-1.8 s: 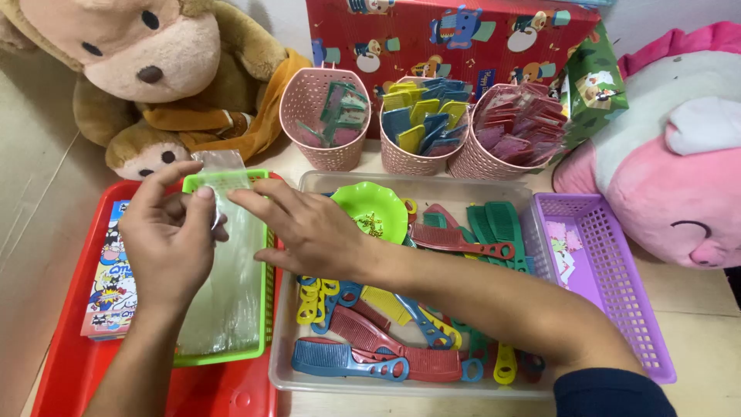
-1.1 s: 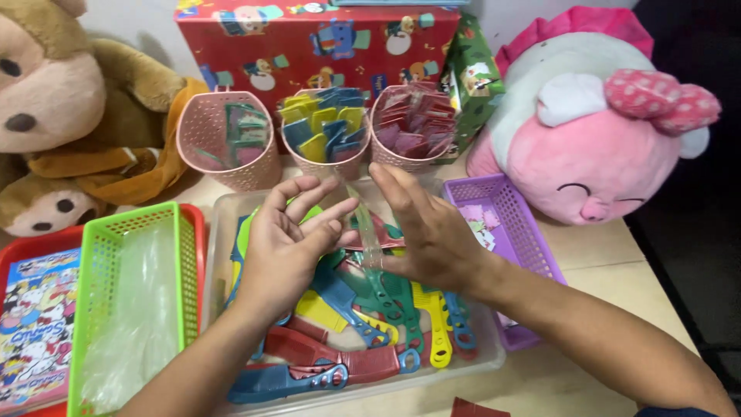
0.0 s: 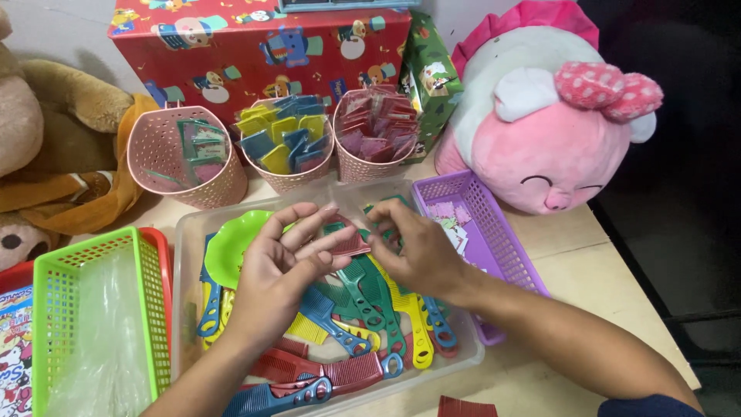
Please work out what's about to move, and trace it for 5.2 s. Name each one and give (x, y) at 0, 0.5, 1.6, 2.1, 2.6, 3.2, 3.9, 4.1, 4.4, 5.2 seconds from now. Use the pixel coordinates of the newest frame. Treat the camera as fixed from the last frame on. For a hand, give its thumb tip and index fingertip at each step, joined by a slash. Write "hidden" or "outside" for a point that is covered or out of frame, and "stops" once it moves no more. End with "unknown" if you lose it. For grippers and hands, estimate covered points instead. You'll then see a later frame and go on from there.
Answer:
clear plastic sleeve: (353, 220) (367, 240) (339, 263) (333, 272) (341, 270) (348, 260) (399, 249) (399, 247) (402, 249) (396, 243)
left hand: (329, 255)/(315, 215) (334, 270)/(350, 259) (328, 244)/(318, 255) (331, 240)/(339, 255) (331, 239)/(341, 255) (330, 246)/(335, 254) (381, 243)/(387, 248) (381, 244)/(388, 248) (385, 246)/(392, 250) (378, 243)/(385, 246)
right hand: (372, 239)/(371, 221) (403, 214)/(405, 210) (355, 237)/(353, 260) (343, 256)/(359, 260) (350, 236)/(351, 245) (362, 220)/(360, 227) (446, 214)/(456, 210) (444, 214)/(455, 208) (444, 206)/(454, 203) (436, 198)/(438, 197)

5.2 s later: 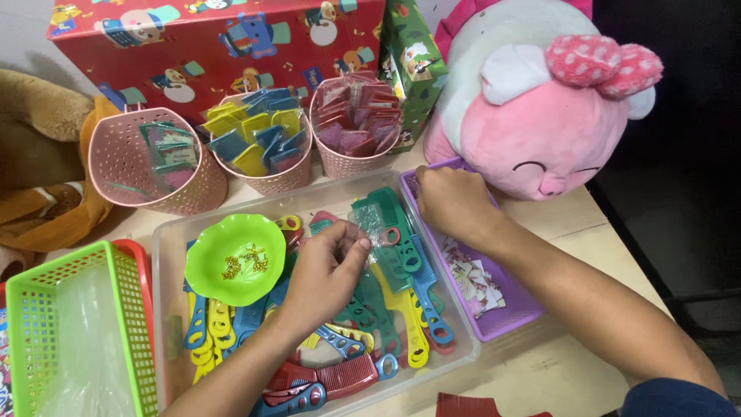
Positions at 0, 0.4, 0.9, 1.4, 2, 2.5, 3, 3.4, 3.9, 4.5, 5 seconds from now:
clear plastic sleeve: (382, 241) (296, 253) (296, 260) (306, 271) (306, 269) (306, 277) (304, 274) (302, 277) (304, 275) (306, 271) (302, 276)
small pink label card: hidden (359, 200) (318, 238) (320, 255) (326, 254) (327, 268) (324, 259) (323, 257) (326, 254) stops
left hand: (363, 242)/(371, 246) (291, 234)/(297, 240) (286, 246)/(299, 248) (315, 269)/(318, 267) (311, 265)/(306, 280) (309, 266)/(289, 294) (298, 259)/(306, 281) (300, 260)/(301, 266) (312, 263)/(317, 268) (297, 254)/(309, 262) (297, 257)/(306, 261)
right hand: (424, 189)/(426, 187) (374, 206)/(372, 200) (323, 233)/(323, 233) (316, 255)/(322, 258) (318, 258)/(330, 261) (319, 251)/(329, 260) (319, 257)/(325, 261) (316, 258)/(323, 260) (317, 257)/(327, 254) (320, 261)/(330, 265) (321, 259)/(332, 262)

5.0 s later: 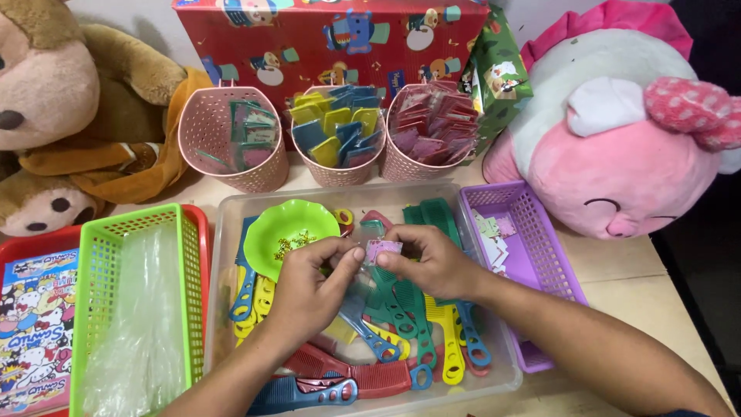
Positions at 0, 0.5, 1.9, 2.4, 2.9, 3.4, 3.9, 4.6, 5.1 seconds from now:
left hand: (360, 253)/(366, 258) (364, 256)/(369, 262) (363, 256)/(370, 263) (360, 255)/(372, 264) (351, 246)/(352, 248) (359, 253)/(364, 255) (368, 261)/(375, 264) (360, 257)/(369, 261) (353, 249)/(357, 253)
right hand: (378, 258)/(386, 263) (379, 256)/(384, 261) (381, 255)/(376, 255) (380, 258)/(381, 264) (386, 257)/(395, 257) (382, 256)/(383, 251) (382, 256)/(388, 256) (387, 244)/(388, 248) (386, 251)/(390, 243)

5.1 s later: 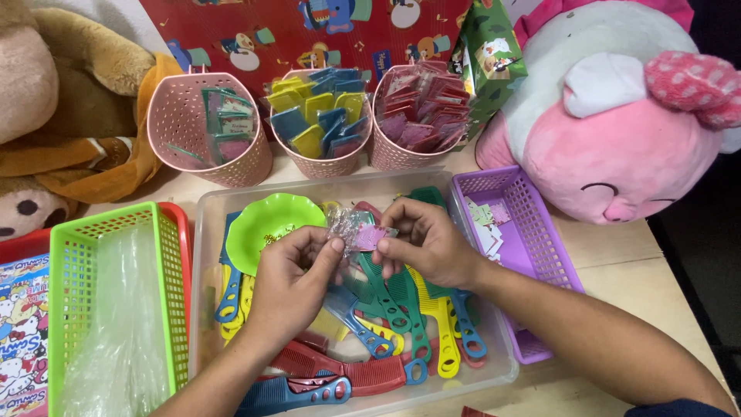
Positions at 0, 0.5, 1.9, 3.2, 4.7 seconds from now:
small pink label card: (370, 239) (370, 242) (369, 239) (390, 237) (377, 240)
left hand: (340, 244)/(346, 248) (352, 254)/(354, 249) stops
right hand: (375, 245)/(380, 236) (374, 248)/(373, 236) (371, 246)/(374, 246) (385, 236)/(400, 233) (369, 252)/(371, 248)

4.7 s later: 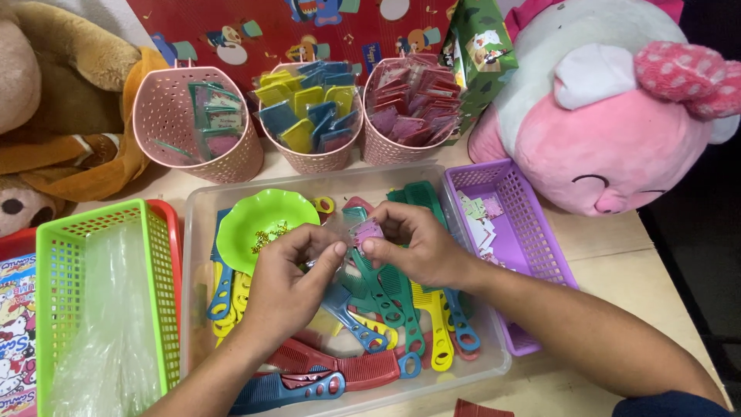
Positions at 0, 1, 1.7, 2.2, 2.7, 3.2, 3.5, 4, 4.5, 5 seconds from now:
clear plastic sleeve: (342, 257) (338, 259) (341, 261) (339, 262) (337, 254) (339, 255) (339, 255) (326, 254) (337, 259) (342, 261)
small pink label card: (368, 234) (368, 229) (361, 233) (360, 234) (377, 223) (383, 224) (367, 225) (367, 222) (376, 203) (366, 226)
left hand: (342, 246)/(346, 247) (343, 250)/(344, 250) (347, 252)/(344, 265) (347, 252)/(343, 266) (337, 244)/(341, 249) (342, 249)/(344, 247) (349, 251)/(347, 248) (330, 238)/(331, 238) (339, 243)/(341, 251) (351, 256)/(344, 261)
right hand: (361, 247)/(363, 242) (368, 238)/(369, 228) (367, 240)/(367, 244) (365, 248)/(365, 244) (381, 229)/(381, 230) (374, 238)/(381, 227) (369, 237)/(371, 228) (374, 232)/(375, 224) (385, 207)/(382, 204) (375, 224)/(373, 221)

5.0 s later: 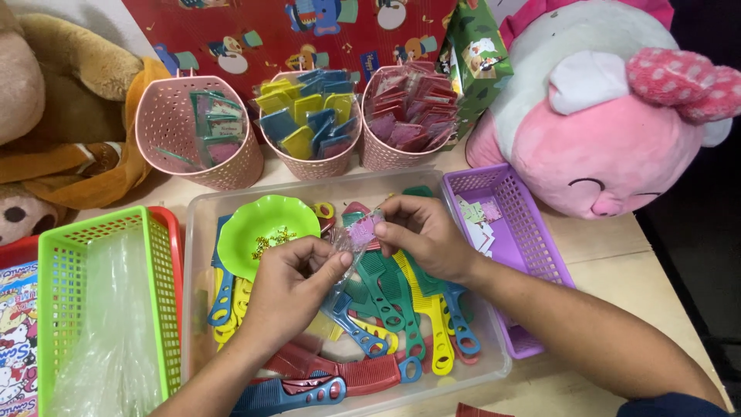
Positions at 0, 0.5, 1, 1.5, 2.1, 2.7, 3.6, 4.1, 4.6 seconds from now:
clear plastic sleeve: (342, 264) (343, 267) (344, 267) (343, 266) (343, 267) (345, 268) (341, 270) (341, 264) (325, 258)
small pink label card: (365, 229) (363, 233) (359, 240) (353, 251) (352, 252) (354, 253) (350, 250) (343, 248) (327, 236)
left hand: (350, 260)/(344, 265) (350, 256)/(352, 259) (350, 256)/(351, 261) (351, 252)/(354, 259) (350, 254)/(351, 258) (352, 258)/(348, 264) (351, 257)/(354, 262) (341, 252)/(350, 262) (318, 240)/(327, 249)
right hand: (374, 228)/(372, 224) (371, 231)/(372, 213) (371, 232)/(371, 217) (366, 244)/(363, 235) (365, 256)/(360, 236) (361, 257)/(359, 243) (361, 250)/(364, 242) (350, 238)/(349, 234) (365, 211)/(362, 188)

